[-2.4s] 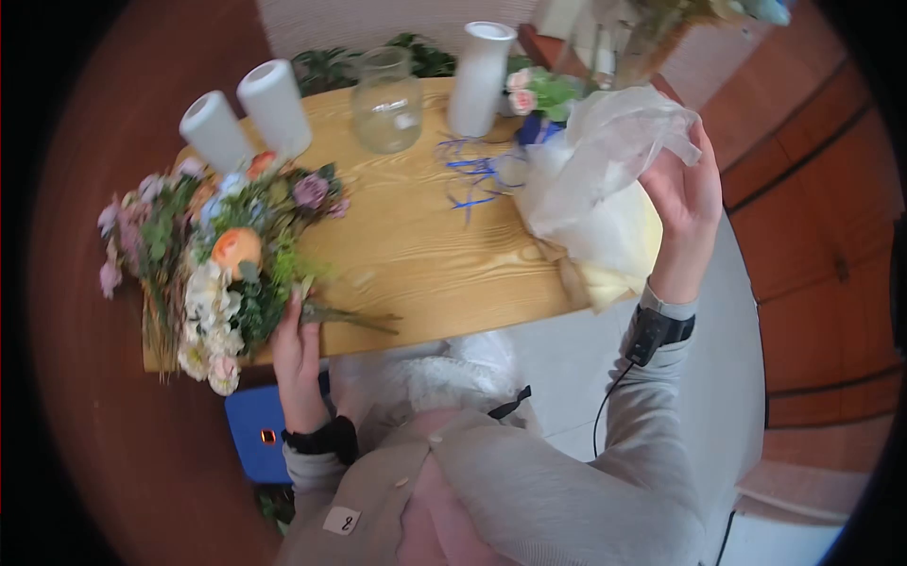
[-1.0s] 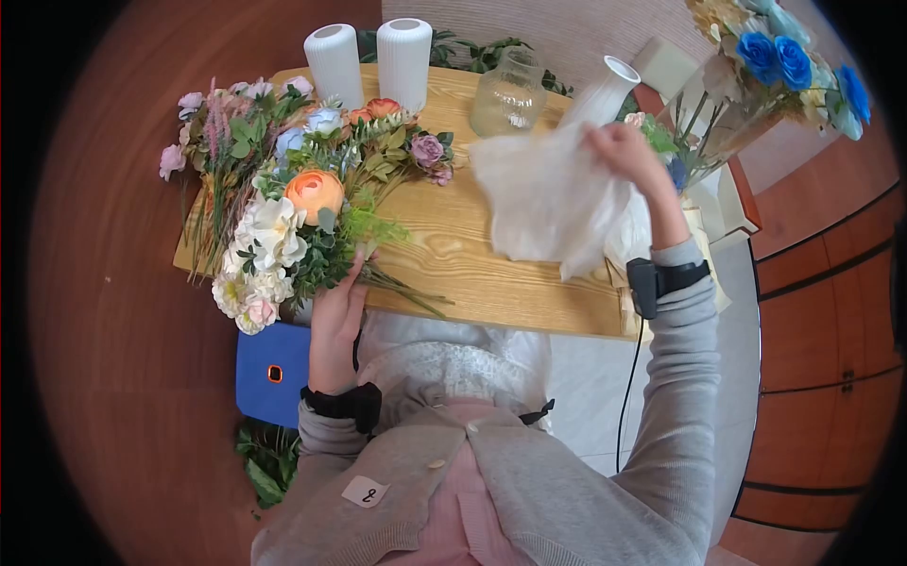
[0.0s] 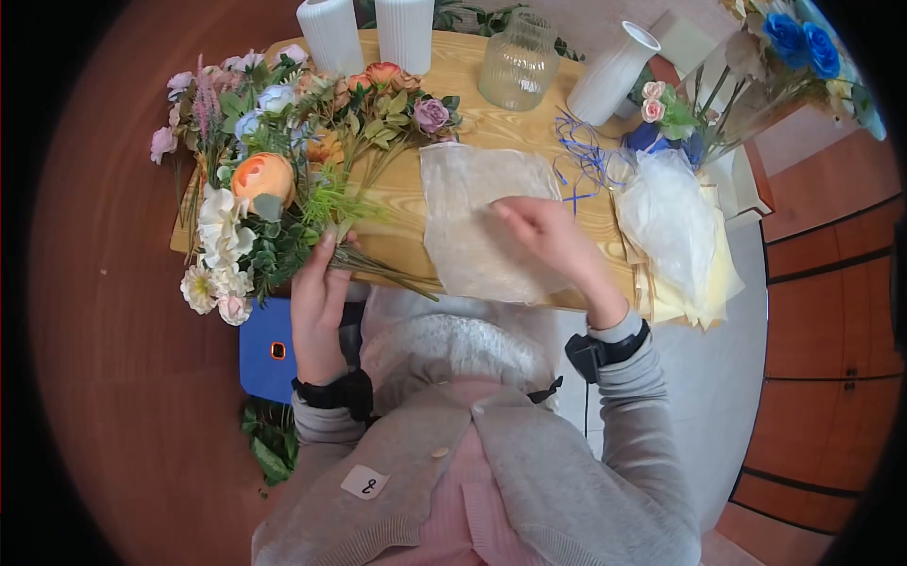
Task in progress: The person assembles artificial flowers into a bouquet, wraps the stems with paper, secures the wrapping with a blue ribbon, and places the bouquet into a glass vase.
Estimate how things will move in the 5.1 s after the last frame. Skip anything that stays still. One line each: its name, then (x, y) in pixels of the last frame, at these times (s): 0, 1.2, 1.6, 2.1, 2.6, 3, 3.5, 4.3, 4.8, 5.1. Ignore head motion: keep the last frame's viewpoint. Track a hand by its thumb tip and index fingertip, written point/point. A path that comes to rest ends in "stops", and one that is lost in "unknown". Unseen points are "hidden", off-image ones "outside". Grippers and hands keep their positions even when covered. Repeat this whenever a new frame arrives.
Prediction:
mixed artificial flower bouquet: (265, 212) (430, 170) (429, 159) (433, 185) (439, 174) (441, 175) (439, 176) (410, 175) (397, 172) (380, 168)
translucent white wrapping sheet: (489, 222) (539, 220) (539, 220) (508, 219) (526, 215) (527, 216) (527, 215) (495, 231) (506, 237) (498, 230)
left hand: (327, 236)/(327, 218) (465, 208)/(469, 196) (463, 259)/(464, 224) (433, 287)/(455, 270) (484, 221)/(481, 212) (486, 261)/(477, 250) (493, 234)/(499, 222) (462, 201)/(462, 182) (444, 213)/(442, 189) (432, 201)/(426, 180)
right hand: (500, 223)/(500, 209) (496, 247)/(492, 223) (501, 231)/(500, 212) (497, 240)/(496, 227) (501, 244)/(493, 229) (507, 234)/(507, 243) (509, 233)/(505, 241) (534, 238)/(528, 229) (511, 187)/(497, 181) (531, 198)/(533, 200)

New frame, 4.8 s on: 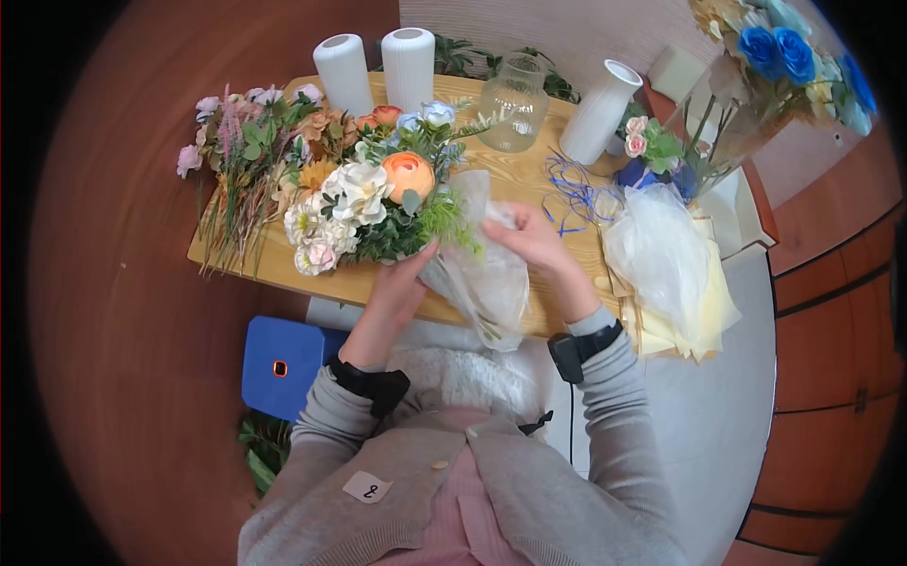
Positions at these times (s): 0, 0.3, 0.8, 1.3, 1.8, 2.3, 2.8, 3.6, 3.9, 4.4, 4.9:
mixed artificial flower bouquet: (390, 205) (377, 201) (372, 196) (368, 208) (378, 219) (382, 216) (399, 208) (444, 179) (435, 181) (438, 178) (416, 193)
translucent white wrapping sheet: (485, 266) (476, 259) (449, 270) (455, 277) (463, 289) (461, 299) (459, 307) (465, 282) (461, 282) (453, 273) (453, 271)
left hand: (429, 242)/(430, 222) (420, 232)/(417, 214) (416, 216)/(424, 208) (421, 222)/(443, 217) (430, 253)/(437, 243) (431, 252)/(447, 241) (441, 254)/(452, 239) (447, 245)/(440, 248) (431, 234)/(417, 238) (412, 241)/(404, 238) (457, 249)/(451, 236)
right hand: (489, 220)/(479, 215) (501, 228)/(505, 230) (442, 333)/(434, 317) (486, 236)/(485, 223) (458, 202)/(463, 200) (505, 190)/(521, 169) (449, 263)/(449, 234) (455, 248)/(454, 247) (461, 252)/(451, 247) (452, 242)/(443, 250) (448, 253)/(453, 243)

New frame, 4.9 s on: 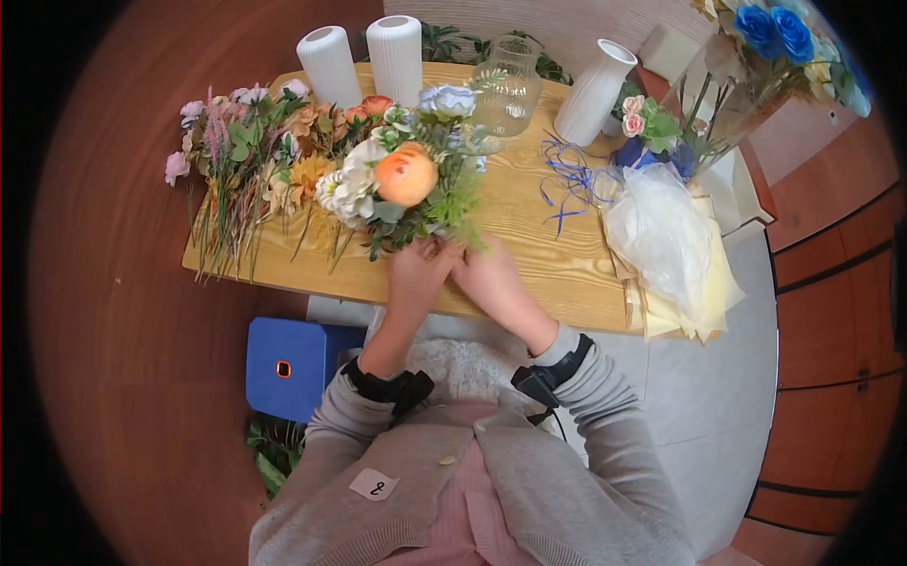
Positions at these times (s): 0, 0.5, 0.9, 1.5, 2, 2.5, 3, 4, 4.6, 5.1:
mixed artificial flower bouquet: (411, 184) (380, 195) (380, 221) (375, 207) (371, 202) (376, 215) (406, 194) (400, 195) (387, 154) (435, 113)
translucent white wrapping sheet: (453, 262) (461, 256) (462, 272) (430, 275) (435, 280) (442, 282) (455, 256) (452, 263) (450, 252) (480, 216)
left hand: (457, 239)/(450, 226) (434, 220)/(425, 205) (429, 243)/(421, 228) (415, 246)/(426, 229) (428, 243)/(437, 231) (435, 248)/(444, 235) (443, 254)/(442, 249) (458, 249)/(469, 251) (438, 201)/(449, 218) (469, 153)/(475, 170)
right hand: (447, 244)/(452, 234) (465, 258)/(478, 232) (471, 230)/(476, 234) (435, 276)/(427, 255) (448, 303)/(445, 292) (450, 269)/(459, 241) (454, 267)/(468, 266) (447, 273)/(459, 263) (472, 298)/(483, 294) (562, 183)/(566, 180)

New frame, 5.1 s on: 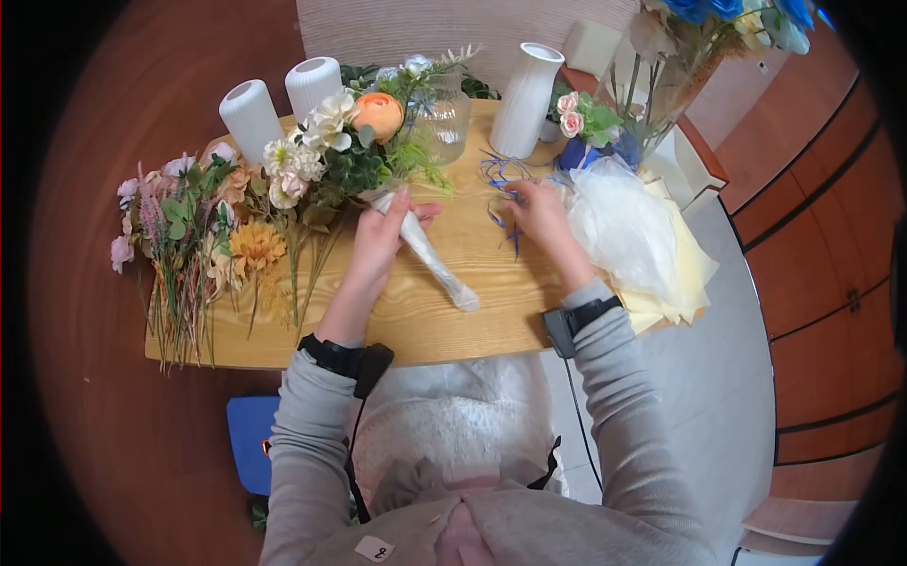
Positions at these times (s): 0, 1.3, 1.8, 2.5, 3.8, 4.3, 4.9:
mixed artificial flower bouquet: (361, 153) (338, 158) (331, 164) (324, 175) (331, 157) (319, 161) (326, 162)
translucent white wrapping sheet: (429, 255) (403, 239) (394, 243) (378, 226) (388, 260) (367, 230) (373, 276)
thin blue ribbon: (503, 195) (566, 117) (447, 181) (403, 214) (395, 227) (384, 224) (393, 241)
left hand: (404, 190)/(415, 207) (394, 193)/(409, 207) (384, 194)/(401, 197) (386, 197)/(404, 205) (377, 193)/(395, 209) (377, 191)/(389, 206) (366, 199)/(388, 229)
right hand: (509, 201)/(513, 196) (568, 84)/(557, 88) (452, 185)/(464, 186) (415, 232)/(420, 235) (419, 220)/(417, 223) (387, 249)/(384, 247) (423, 228)/(410, 231)

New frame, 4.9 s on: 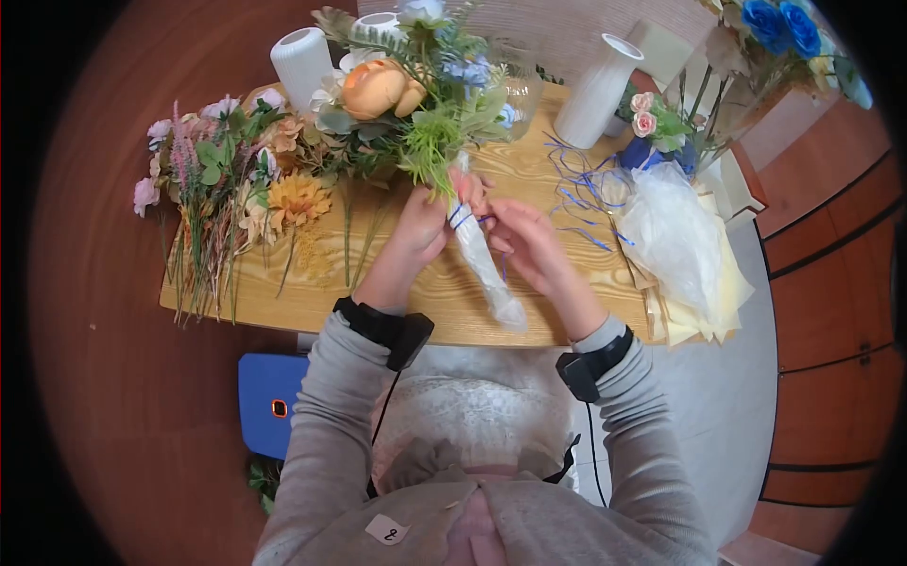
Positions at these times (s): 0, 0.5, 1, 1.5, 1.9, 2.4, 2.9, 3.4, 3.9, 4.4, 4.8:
mixed artificial flower bouquet: (411, 117) (442, 124) (449, 156) (398, 263) stops
translucent white wrapping sheet: (480, 258) (517, 274) (517, 325) (478, 360) stops
thin blue ribbon: (462, 215) (479, 226) (486, 248) (469, 297) (460, 308) (463, 309) (469, 309) (449, 332) (456, 309) stops
left hand: (442, 165)/(457, 201) (467, 180)/(501, 176) (467, 208)/(496, 213) (454, 301)/(448, 294) (452, 306)/(446, 297) (441, 304)/(437, 300) (466, 311)/(467, 298) (451, 308)/(450, 295) (433, 306)/(431, 294) (437, 316)/(432, 310) (455, 314)/(454, 304)
right hand: (495, 206)/(480, 206) (494, 207)/(482, 209) (508, 240)/(503, 235) (473, 279)/(474, 277) (461, 287)/(461, 286) (484, 286)/(479, 280) (482, 292)/(472, 284) (465, 312)/(463, 301) (477, 287)/(476, 285) (467, 294)/(464, 287) (463, 319)/(455, 307)

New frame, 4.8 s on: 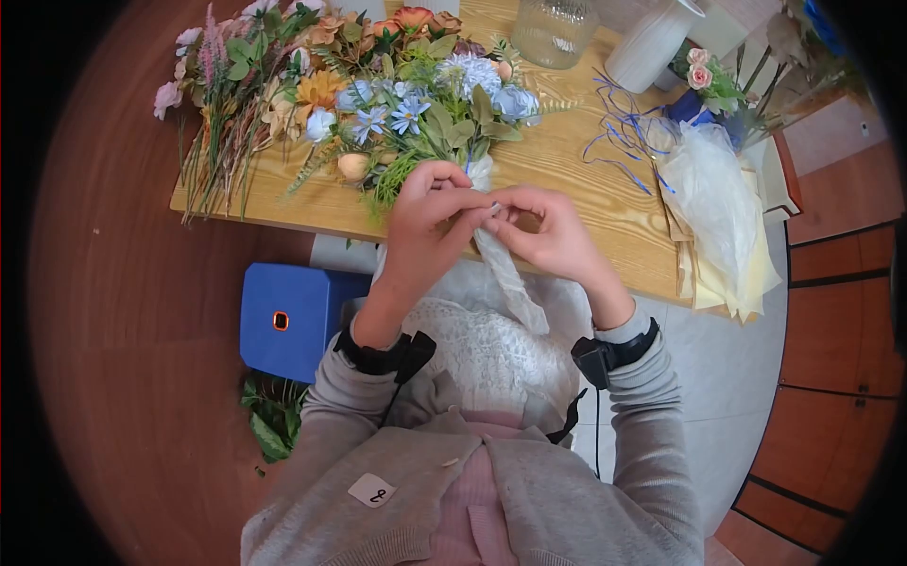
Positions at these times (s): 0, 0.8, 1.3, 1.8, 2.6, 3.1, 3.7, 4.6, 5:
left hand: (483, 213)/(485, 200) (475, 224)/(478, 213) (478, 223)/(477, 217) (482, 220)/(482, 213) (486, 213)/(483, 209) (481, 215)/(480, 209) (484, 216)/(480, 212) (464, 220)/(463, 219) (476, 238)/(478, 220)
right hand: (491, 222)/(484, 208) (498, 210)/(500, 196) (503, 224)/(505, 207) (508, 226)/(502, 210) (507, 222)/(508, 212) (508, 217)/(517, 204) (514, 217)/(522, 210) (522, 202)/(525, 211) (502, 215)/(502, 214)

